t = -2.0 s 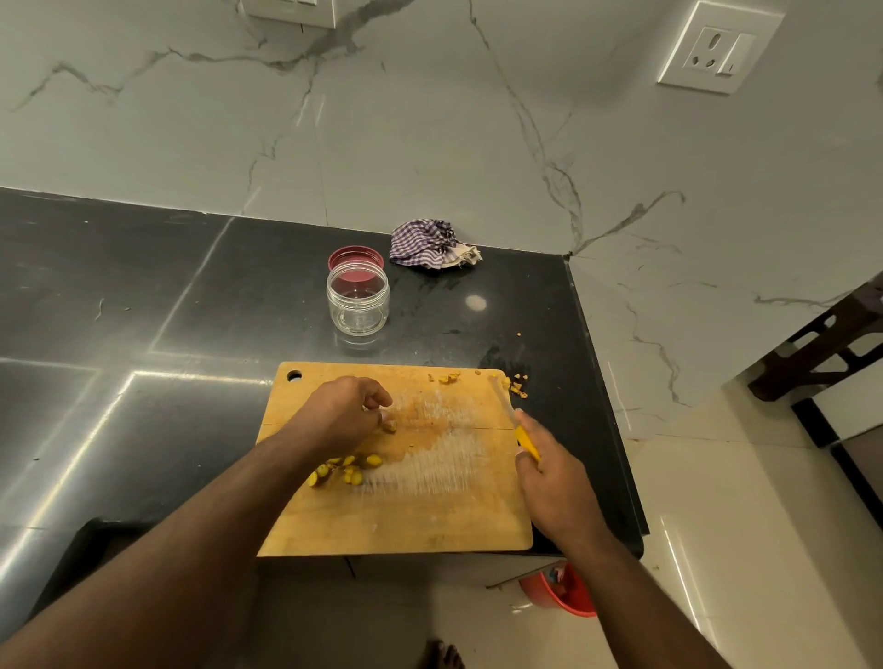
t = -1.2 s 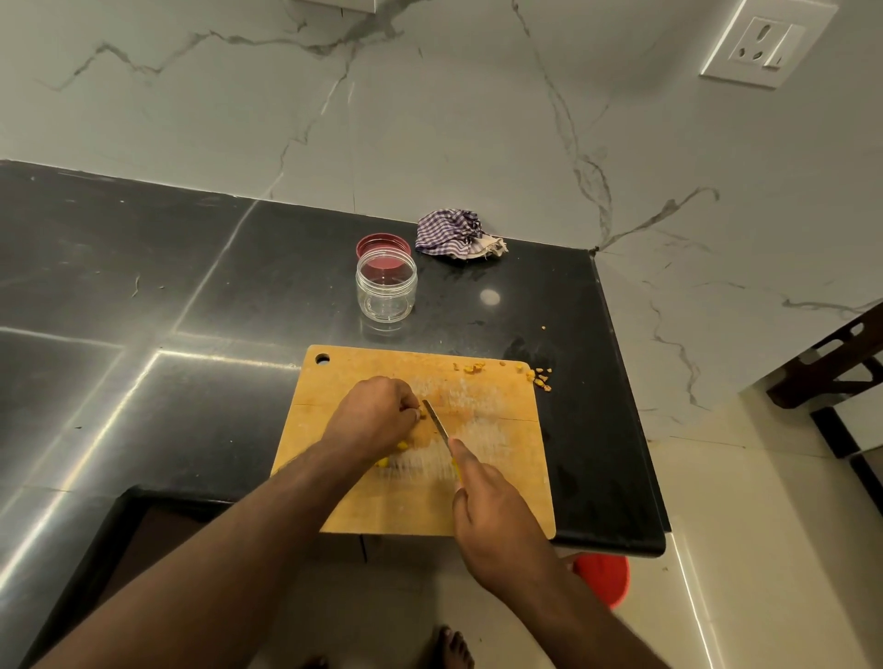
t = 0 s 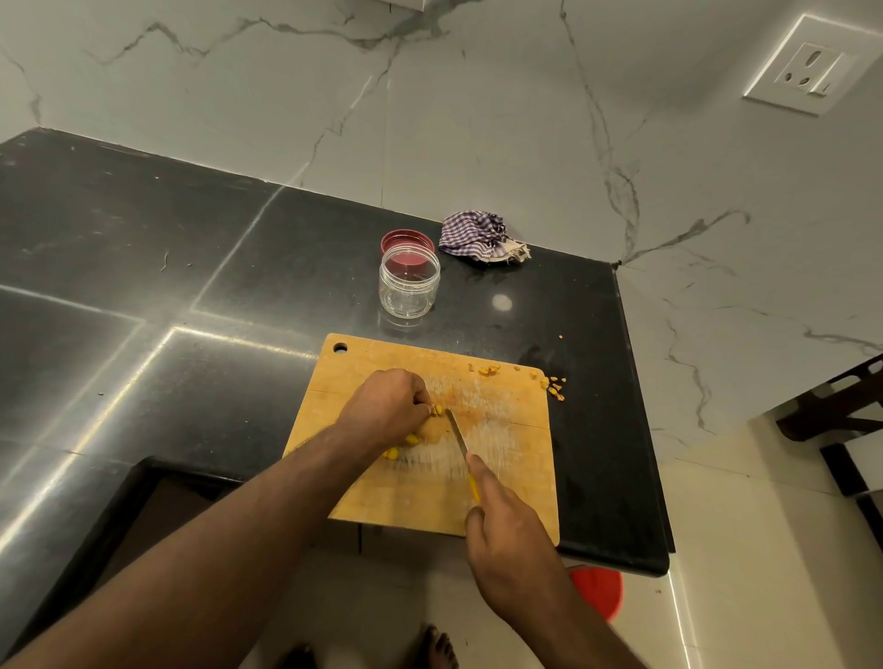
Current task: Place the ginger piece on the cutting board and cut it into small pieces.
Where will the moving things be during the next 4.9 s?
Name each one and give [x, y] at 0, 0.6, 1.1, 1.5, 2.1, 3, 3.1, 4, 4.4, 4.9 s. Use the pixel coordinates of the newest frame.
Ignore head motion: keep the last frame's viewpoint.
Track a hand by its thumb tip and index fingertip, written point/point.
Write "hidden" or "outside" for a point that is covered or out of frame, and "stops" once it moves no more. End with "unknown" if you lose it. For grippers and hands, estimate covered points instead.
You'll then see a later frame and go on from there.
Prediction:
yellow-handled knife: [465, 454] [465, 440] [444, 431] [452, 455] [442, 433] [456, 459] [457, 454] [519, 446] [521, 441] [476, 444]
left hand: [421, 402]/[427, 409] [423, 403]/[427, 407] [420, 403]/[424, 411] [421, 401]/[423, 407] [417, 399]/[422, 405] [397, 379]/[396, 373] [388, 373]/[389, 367] [475, 383]/[480, 378] [442, 370]/[450, 364] [356, 388]/[371, 380]
right hand: [470, 493]/[468, 438] [465, 475]/[467, 423] [449, 469]/[445, 418] [459, 499]/[457, 444] [449, 478]/[446, 422] [466, 492]/[459, 440] [467, 486]/[458, 434] [526, 470]/[526, 428] [529, 466]/[523, 425] [485, 470]/[477, 428]

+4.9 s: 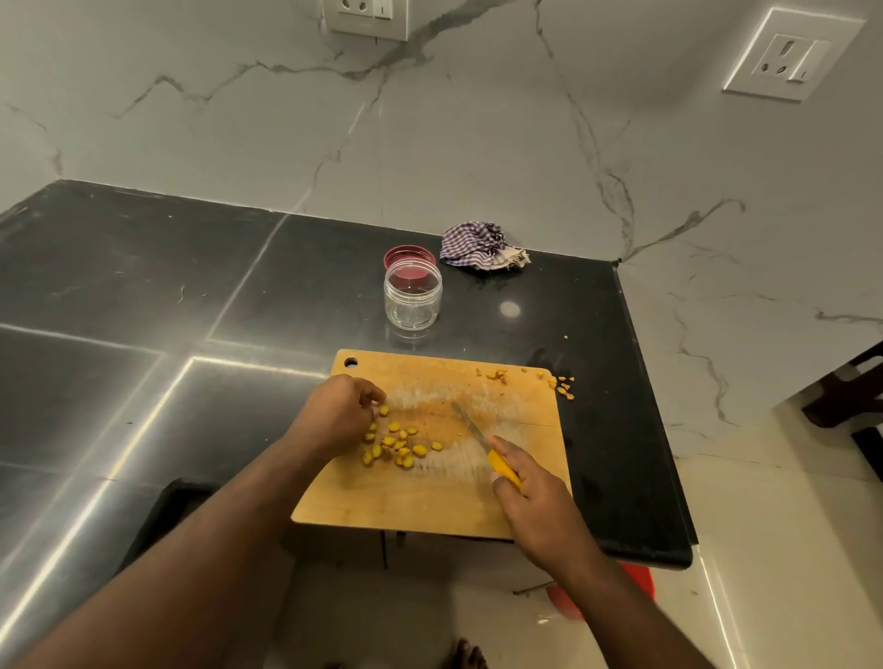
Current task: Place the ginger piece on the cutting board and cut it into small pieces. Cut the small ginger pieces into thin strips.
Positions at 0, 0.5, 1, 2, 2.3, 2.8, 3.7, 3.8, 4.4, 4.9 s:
yellow-handled knife: [487, 447] [452, 474] [502, 454] [482, 450] [474, 446] [495, 446] [480, 411] stops
small yellow ginger piece: [384, 410] [405, 433] [436, 416] [453, 412] [452, 412] [452, 407] [455, 389] [455, 389] [458, 388] [464, 391]
left hand: [368, 401]/[382, 392] [415, 440]/[417, 429] [432, 411]/[438, 409] [448, 414]/[446, 403] [451, 411]/[447, 400] [450, 409]/[452, 406] [451, 395]/[457, 381] [449, 396]/[453, 382] [453, 390]/[454, 378] [463, 402]/[461, 381]
right hand: [497, 471]/[487, 431] [463, 499]/[461, 455] [506, 479]/[506, 440] [490, 481]/[488, 434] [481, 480]/[479, 431] [503, 474]/[498, 432] [485, 412]/[472, 382] [483, 411]/[472, 380] [475, 411]/[462, 382] [481, 415]/[469, 386]

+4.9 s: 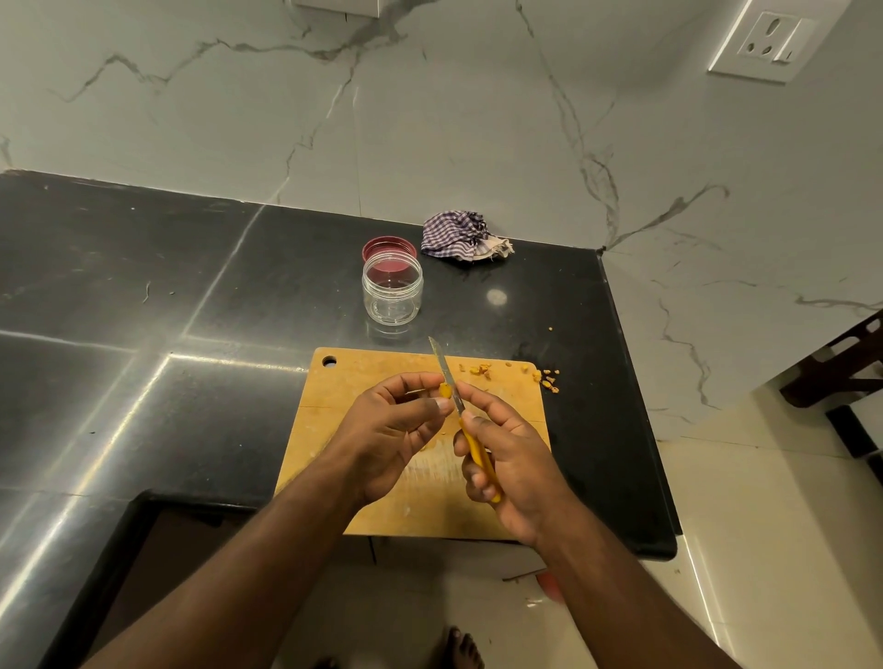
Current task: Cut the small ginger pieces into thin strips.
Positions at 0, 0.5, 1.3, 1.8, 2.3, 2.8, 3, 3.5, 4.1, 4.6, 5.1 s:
left hand: [445, 402]/[443, 381] [440, 397]/[447, 384] [441, 406]/[449, 390] [440, 404]/[451, 392] [439, 398]/[447, 390] [439, 404]/[451, 390] [438, 405]/[450, 393] [437, 403]/[447, 394] stops

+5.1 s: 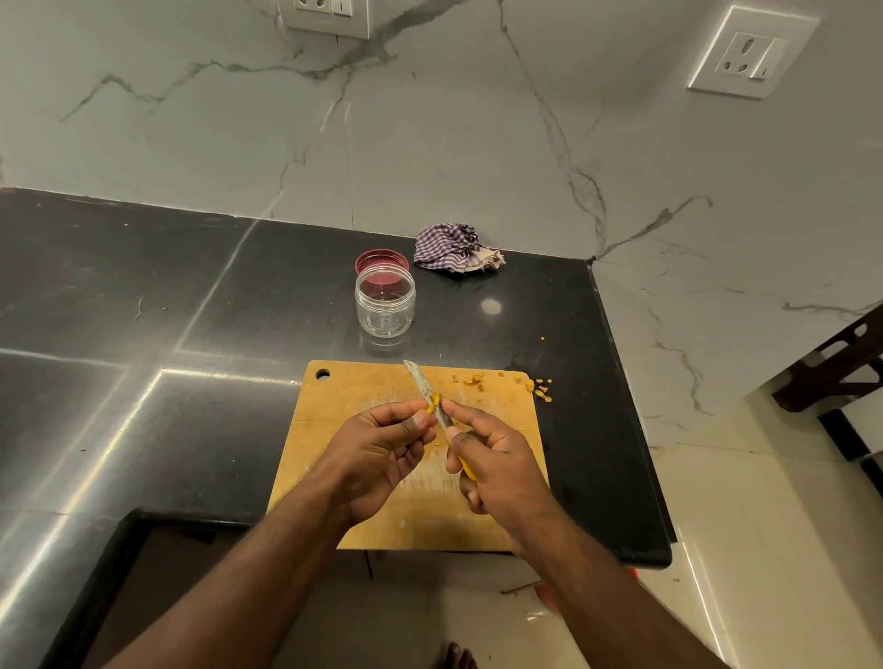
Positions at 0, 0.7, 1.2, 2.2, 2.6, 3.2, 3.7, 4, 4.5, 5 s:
yellow-handled knife: [444, 421] [462, 433] [466, 430] [493, 457] [485, 439] [472, 455] [484, 456] [433, 455] [456, 456] [490, 461]
small yellow ginger piece: [433, 404] [444, 409] [455, 412] [437, 411] [437, 411] hidden hidden hidden hidden hidden
small yellow ginger piece: hidden hidden hidden hidden hidden [359, 422] [363, 420] [368, 421] [403, 423] [427, 429]
left hand: [424, 418]/[435, 410] [427, 416]/[434, 408] [446, 421]/[453, 413] [406, 396]/[414, 382] [371, 411]/[376, 398] [332, 419]/[339, 401] [361, 419]/[365, 412] [363, 419]/[368, 410] [405, 416]/[407, 409] [413, 420]/[421, 407]
right hand: [450, 427]/[438, 395] [465, 433]/[454, 407] [474, 437]/[464, 406] [498, 466]/[492, 431] [490, 449]/[484, 414] [479, 469]/[471, 431] [488, 472]/[478, 436] [451, 480]/[435, 437] [474, 491]/[461, 445] [495, 479]/[489, 437]

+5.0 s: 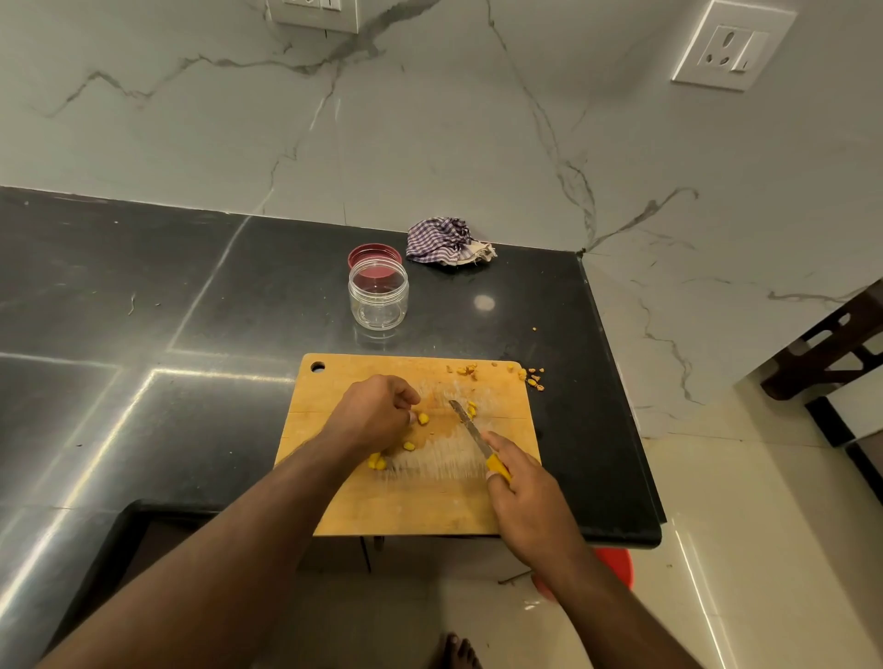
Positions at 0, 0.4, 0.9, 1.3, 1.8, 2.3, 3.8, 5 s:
yellow-handled knife: [484, 447] [460, 448] [447, 446] [440, 445] [442, 442] [443, 452] [474, 447] [487, 477]
left hand: [408, 409]/[416, 397] [418, 419]/[419, 410] [418, 421]/[422, 419] [419, 419]/[420, 422] [414, 420]/[420, 424] [414, 421]/[419, 425] [369, 406]/[386, 401] [351, 410]/[365, 404]
right hand: [489, 464]/[483, 423] [465, 466]/[462, 423] [456, 473]/[449, 426] [455, 490]/[445, 435] [450, 470]/[444, 422] [456, 490]/[446, 440] [479, 474]/[474, 428] [502, 494]/[484, 470]

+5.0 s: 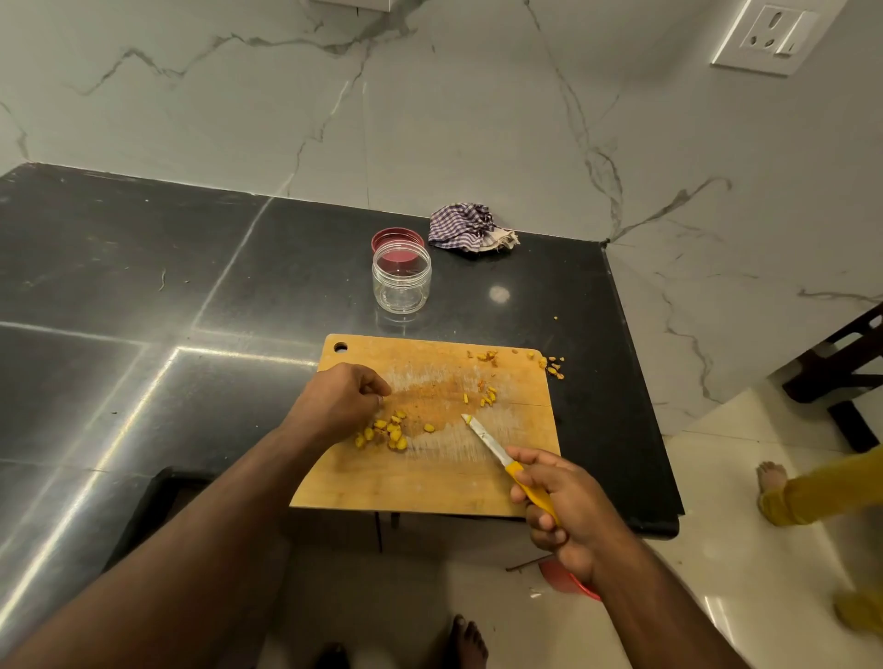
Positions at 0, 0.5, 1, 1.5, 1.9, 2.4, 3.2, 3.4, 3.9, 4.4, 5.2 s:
yellow-handled knife: [506, 461] [515, 444] [474, 451] [473, 448] [460, 463] [497, 443] [459, 431] [453, 424] [457, 422] [450, 421] [450, 421]
small yellow ginger piece: hidden hidden hidden [382, 422] [400, 391] [433, 398] stops
left hand: [373, 389]/[386, 384] [380, 393]/[393, 387] [382, 416]/[385, 410] [398, 425]/[403, 420] [400, 384]/[406, 379] [424, 386]/[428, 378] [434, 390]/[430, 390] stops
right hand: [520, 478]/[503, 454] [518, 463]/[503, 425] [482, 468]/[468, 435] [477, 463]/[467, 432] [471, 478]/[459, 445] [504, 460]/[495, 426] [467, 455]/[461, 414] [464, 459]/[454, 415] stops

